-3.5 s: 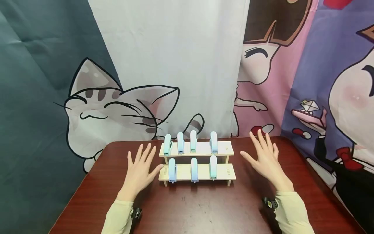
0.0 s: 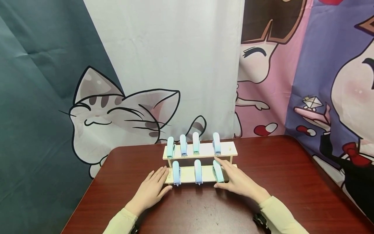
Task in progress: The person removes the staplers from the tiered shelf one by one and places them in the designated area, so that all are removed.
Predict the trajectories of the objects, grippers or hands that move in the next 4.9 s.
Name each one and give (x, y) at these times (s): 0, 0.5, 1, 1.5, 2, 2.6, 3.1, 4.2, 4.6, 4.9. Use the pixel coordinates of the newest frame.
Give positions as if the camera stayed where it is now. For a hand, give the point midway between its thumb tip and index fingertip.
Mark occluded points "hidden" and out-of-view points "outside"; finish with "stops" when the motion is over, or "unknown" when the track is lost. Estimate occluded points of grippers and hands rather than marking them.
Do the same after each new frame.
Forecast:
mint green stapler: (218, 171) (225, 173) (240, 165) (252, 156) (252, 153) (249, 157) (247, 158) (245, 158) (246, 164) (246, 164)
right hand: (214, 172) (221, 174) (237, 165) (248, 156) (250, 153) (246, 157) (245, 158) (244, 156) (245, 145) (242, 137)

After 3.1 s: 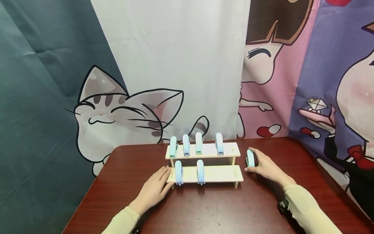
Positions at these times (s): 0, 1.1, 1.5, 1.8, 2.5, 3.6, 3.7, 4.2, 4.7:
right hand: (247, 159) (247, 157) (248, 146) (245, 138) (232, 134) (218, 143) stops

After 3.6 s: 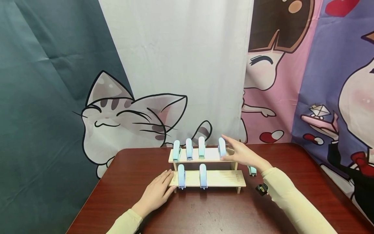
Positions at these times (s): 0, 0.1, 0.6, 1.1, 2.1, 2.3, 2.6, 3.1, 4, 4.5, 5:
light blue stapler: (222, 148) (222, 148) (222, 148) (221, 148) (236, 138) (244, 136) (255, 134) (264, 139) (264, 156) (264, 161) (265, 163)
right hand: (221, 148) (220, 148) (220, 148) (219, 149) (235, 139) (243, 136) (254, 134) (264, 139) (263, 156) (263, 161) (264, 164)

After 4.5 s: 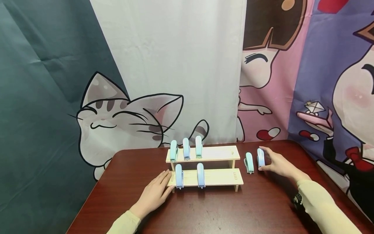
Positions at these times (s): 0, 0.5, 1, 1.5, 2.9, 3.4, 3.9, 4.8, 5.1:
right hand: (260, 159) (261, 162) (262, 163) (262, 160) (232, 134) (214, 134) (204, 139) (197, 145) (196, 146)

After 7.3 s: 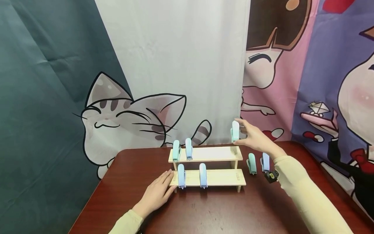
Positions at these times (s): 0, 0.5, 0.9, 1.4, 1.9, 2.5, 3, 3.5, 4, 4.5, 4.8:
mint green stapler: (235, 131) (258, 130) (271, 133) (278, 140) (280, 148) (280, 156) (280, 160) stops
right hand: (235, 132) (258, 130) (272, 133) (278, 140) (280, 149) (280, 158) (280, 162) (281, 161) (281, 161) (278, 149) (268, 143)

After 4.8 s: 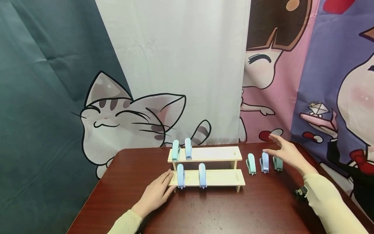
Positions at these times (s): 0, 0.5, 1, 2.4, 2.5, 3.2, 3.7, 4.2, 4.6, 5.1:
light blue stapler: (188, 148) (188, 148) (188, 148) (188, 148) (188, 148) (188, 148) (187, 148) (192, 145) (199, 143) (212, 139)
right hand: (267, 143) (243, 136) (217, 135) (187, 147) (187, 147) (187, 148) (186, 148) (190, 145) (197, 143) (211, 139)

